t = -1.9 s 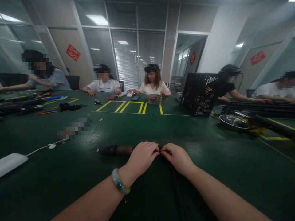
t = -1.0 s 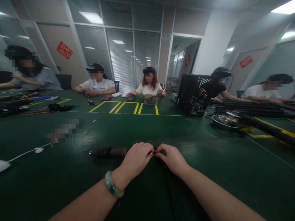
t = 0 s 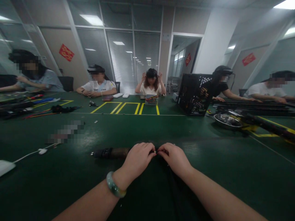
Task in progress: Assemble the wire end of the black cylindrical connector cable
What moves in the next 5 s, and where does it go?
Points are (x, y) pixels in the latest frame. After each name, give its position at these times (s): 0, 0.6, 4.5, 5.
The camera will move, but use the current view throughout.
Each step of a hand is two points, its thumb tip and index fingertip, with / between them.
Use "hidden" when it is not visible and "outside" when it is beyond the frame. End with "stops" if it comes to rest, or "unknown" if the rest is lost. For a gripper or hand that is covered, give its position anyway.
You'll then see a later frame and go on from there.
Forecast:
black cylindrical connector cable: (124, 153) (124, 153) (162, 182) (122, 152)
left hand: (156, 153)/(154, 152) (155, 152)/(154, 153) (154, 154)/(159, 140) (152, 147)/(154, 136)
right hand: (160, 152)/(159, 152) (158, 154)/(158, 154) (171, 197)/(166, 176) (145, 159)/(139, 143)

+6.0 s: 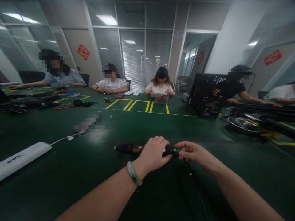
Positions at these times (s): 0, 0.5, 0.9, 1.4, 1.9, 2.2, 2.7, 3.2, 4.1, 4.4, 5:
left hand: (171, 155)/(169, 147) (172, 164)/(171, 156) (169, 163)/(169, 156) (168, 160)/(170, 153) (171, 157)/(172, 152) (169, 154)/(168, 152) (169, 155)/(168, 152) (170, 153)/(168, 151) (172, 156)/(171, 154) stops
right hand: (179, 154)/(175, 148) (177, 160)/(175, 154) (183, 168)/(174, 152) (174, 161)/(171, 148) (175, 158)/(177, 150) (173, 156)/(175, 151) (175, 161)/(176, 163) (174, 152)/(173, 154) (175, 155)/(176, 158) stops

